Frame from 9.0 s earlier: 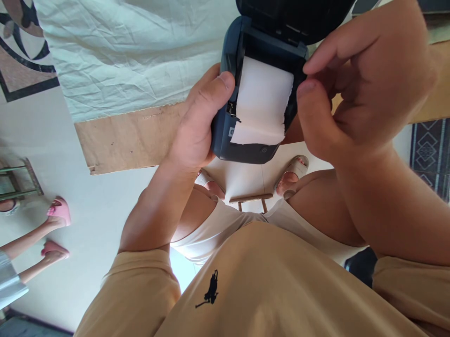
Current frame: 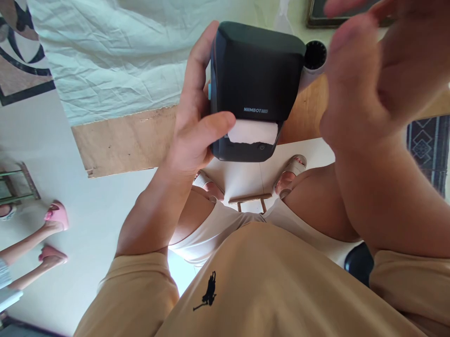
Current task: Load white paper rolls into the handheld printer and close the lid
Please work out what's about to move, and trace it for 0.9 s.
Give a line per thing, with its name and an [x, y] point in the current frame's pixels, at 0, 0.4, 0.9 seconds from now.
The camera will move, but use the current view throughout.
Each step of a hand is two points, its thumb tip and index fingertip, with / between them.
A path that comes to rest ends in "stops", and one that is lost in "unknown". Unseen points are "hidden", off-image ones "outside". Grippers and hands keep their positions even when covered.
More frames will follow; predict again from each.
dark handheld label printer: [255, 90] [254, 90] [259, 82]
left hand: [239, 107]/[241, 32] [234, 80]/[251, 60] [207, 56]/outside

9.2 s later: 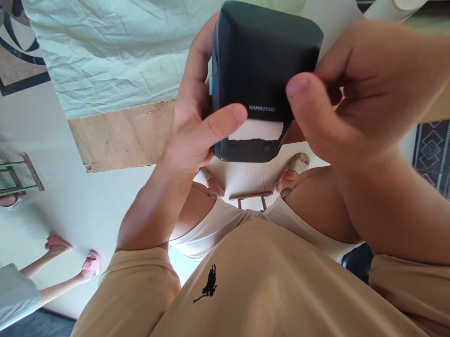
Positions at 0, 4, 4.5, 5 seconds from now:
dark handheld label printer: [262, 81] hidden [256, 76] [255, 74]
thin white paper roll with wide black core: hidden [325, 68] [321, 76] [321, 76]
thick white paper roll with narrow core: hidden hidden outside [384, 24]

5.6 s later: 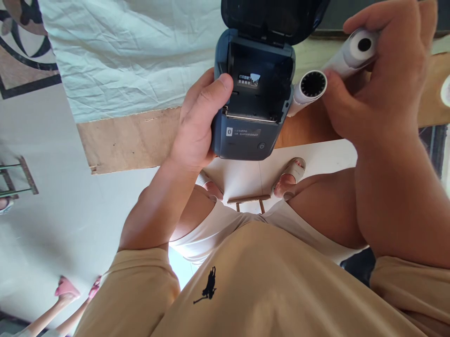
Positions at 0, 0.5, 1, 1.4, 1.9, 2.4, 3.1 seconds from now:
dark handheld label printer: [255, 87] [255, 82] [250, 84] [244, 87] [256, 89] [257, 97] [254, 93]
thick white paper roll with narrow core: [352, 54] [360, 44] [275, 60] [248, 88] [256, 106] hidden hidden
left hand: [220, 65]/[242, 88] [224, 68]/[240, 86] [230, 72]/[246, 77] [228, 83]/[236, 83] [247, 123]/[235, 39] [242, 122]/[237, 52] [244, 109]/[243, 75]
right hand: [338, 84]/[345, 34] [345, 70]/[370, 0] [294, 89]/[282, 63] [277, 113]/[271, 96] [321, 73]/[279, 92] unknown

